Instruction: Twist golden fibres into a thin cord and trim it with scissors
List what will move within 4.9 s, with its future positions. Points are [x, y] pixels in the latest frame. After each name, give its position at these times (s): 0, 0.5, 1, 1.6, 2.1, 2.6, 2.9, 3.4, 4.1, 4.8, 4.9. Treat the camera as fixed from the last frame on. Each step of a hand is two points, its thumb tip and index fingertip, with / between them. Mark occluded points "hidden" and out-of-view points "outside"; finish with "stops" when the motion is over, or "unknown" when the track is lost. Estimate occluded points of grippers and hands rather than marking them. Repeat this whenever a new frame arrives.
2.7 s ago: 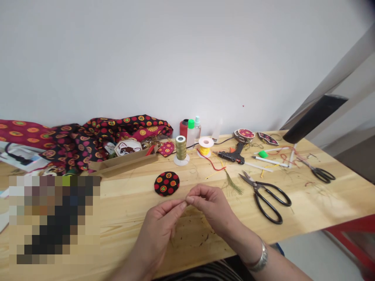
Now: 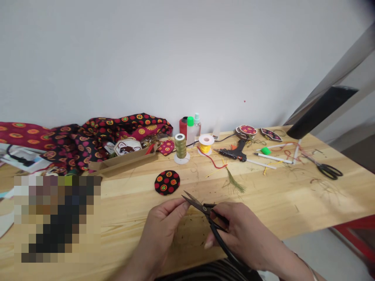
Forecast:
large black-handled scissors: [218, 224] [218, 224] [231, 242] [269, 187] [281, 194] stops
thin cord of golden fibres: [187, 201] [188, 200] [170, 186] [174, 188] [171, 193] [182, 193] [184, 196] [184, 194] [185, 197] [191, 202] [193, 202]
left hand: [192, 202]/[195, 196] [191, 201]/[194, 198] [169, 187]/[169, 187] [171, 189]/[173, 190] [169, 193]/[171, 193] [181, 191]/[183, 193] [182, 193]/[185, 195] [181, 192]/[185, 193] [185, 194]/[185, 197] [196, 202]/[198, 203] [195, 204]/[198, 204]
right hand: [214, 232]/[217, 233] [214, 229]/[216, 238] [241, 250]/[235, 244] [261, 189]/[257, 183] [189, 205]/[189, 210] [194, 196]/[192, 203] [192, 206]/[188, 215] [191, 208]/[188, 214] [191, 205]/[188, 207] [190, 202]/[192, 203] [191, 201]/[194, 204]

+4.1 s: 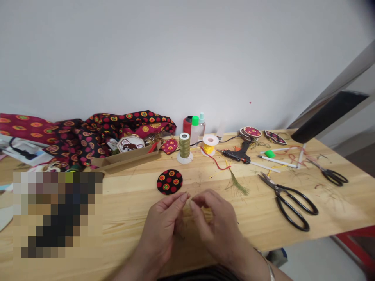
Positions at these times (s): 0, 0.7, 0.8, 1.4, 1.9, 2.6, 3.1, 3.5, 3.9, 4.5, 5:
thin cord of golden fibres: [189, 197] [196, 203] [197, 203] [196, 199] [197, 200] [195, 202] [197, 202] [197, 199] [196, 203] stops
left hand: [189, 194]/[189, 197] [200, 203]/[202, 204] [200, 204]/[202, 204] [195, 200]/[200, 205] [199, 205]/[197, 211] [196, 205]/[196, 212] [197, 205]/[197, 209] [196, 203]/[197, 206] [198, 203]/[197, 210] [196, 203]/[198, 209] [198, 204]/[203, 203]
right hand: [195, 206]/[192, 207] [194, 203]/[196, 204] [195, 201]/[198, 205] [199, 195]/[200, 202] [197, 195]/[200, 202] [195, 203]/[194, 200] [196, 200]/[198, 204] [197, 194]/[198, 205] [196, 203]/[197, 201] [197, 196]/[202, 202] [197, 196]/[198, 201]

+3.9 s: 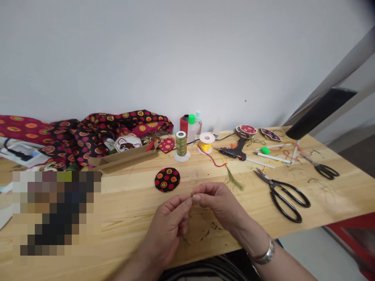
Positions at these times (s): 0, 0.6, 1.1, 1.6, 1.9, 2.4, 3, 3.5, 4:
thin cord of golden fibres: [192, 198] [193, 196] [194, 197] [186, 188] [180, 191] [177, 186] [172, 178] [179, 186] [176, 187]
left hand: [194, 199]/[194, 205] [193, 198]/[194, 204] [194, 199]/[199, 198] [184, 189]/[185, 187] [177, 184]/[178, 182] [163, 175]/[161, 171] [148, 173]/[152, 172] [174, 184]/[173, 180] [169, 179]/[170, 176]
right hand: [192, 198]/[193, 196] [193, 192]/[198, 198] [192, 192]/[193, 196] [187, 187]/[174, 183] [182, 195]/[179, 203] [193, 191]/[191, 197] [204, 182]/[196, 182] [184, 188]/[173, 171] [182, 191]/[181, 200]

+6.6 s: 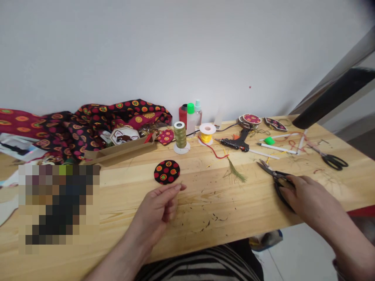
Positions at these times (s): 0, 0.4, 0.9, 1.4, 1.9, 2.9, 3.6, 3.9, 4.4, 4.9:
large black-handled scissors: [282, 184] [282, 184] [287, 186] [223, 216] [220, 214] [219, 211] [220, 211] [220, 211] [220, 213] [222, 247]
thin cord of golden fibres: [182, 185] [174, 173] [179, 176] [188, 186] [190, 191] [190, 192] [191, 192] [190, 192] [182, 186] [178, 180]
left hand: [181, 185]/[183, 188] [174, 175]/[174, 175] [178, 177]/[180, 179] [187, 185]/[190, 186] [193, 192]/[201, 190] [194, 192]/[202, 188] [193, 193]/[200, 187] [193, 193]/[200, 188] [184, 186]/[187, 184] [175, 181]/[178, 180]
right hand: [283, 184]/[284, 180] [288, 189]/[286, 181] [279, 188]/[281, 177] [216, 233]/[225, 225] [207, 223]/[223, 219] [207, 221]/[221, 218] [209, 218]/[219, 218] [211, 216]/[219, 218] [208, 222]/[220, 225] [219, 268]/[223, 249]

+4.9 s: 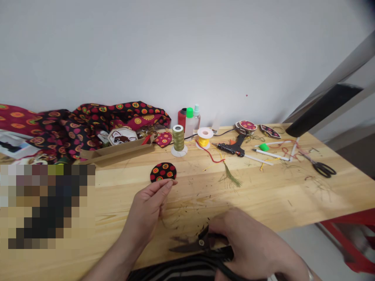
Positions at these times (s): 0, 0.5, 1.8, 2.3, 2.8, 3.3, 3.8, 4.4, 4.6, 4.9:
large black-handled scissors: [216, 250] [268, 195] [275, 191] stops
thin cord of golden fibres: [175, 182] [176, 182] [185, 194] [187, 192] [184, 194] [185, 195] [178, 189] [160, 179] [163, 181] [173, 184]
left hand: [172, 183]/[174, 182] [171, 183]/[175, 183] [178, 186]/[189, 199] [186, 195]/[188, 197] [182, 191]/[184, 194] [184, 193]/[188, 195] [181, 192]/[183, 195] [162, 180]/[162, 182] [164, 181]/[164, 184] [173, 185]/[174, 186]
right hand: [212, 271]/[217, 253] [261, 196]/[266, 200] [190, 188]/[189, 195] [191, 186]/[190, 193] [187, 198]/[182, 193] [191, 192]/[190, 198] [197, 184]/[195, 187] [187, 232]/[189, 234] [185, 226]/[184, 235] [193, 196]/[195, 204]

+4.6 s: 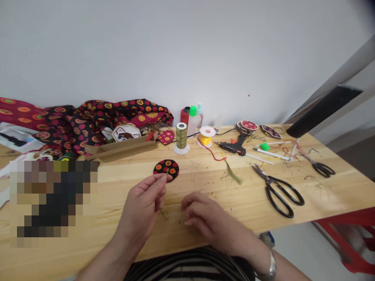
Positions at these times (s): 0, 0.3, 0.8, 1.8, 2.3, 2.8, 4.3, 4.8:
thin cord of golden fibres: [168, 176] [177, 179] [161, 172] [187, 183] [172, 176] [171, 177] [188, 181] [188, 182]
left hand: [168, 176]/[169, 179] [177, 179]/[178, 181] [165, 174]/[164, 174] [186, 183]/[188, 185] [173, 177]/[174, 178] [173, 179]/[174, 179] [188, 183]/[190, 185] [187, 183]/[189, 181]
right hand: [188, 220]/[187, 228] [196, 191]/[198, 199] [188, 223]/[188, 225] [191, 187]/[191, 195] [215, 176]/[216, 186] [195, 216]/[200, 221] [192, 180]/[191, 185] [190, 182]/[189, 179]

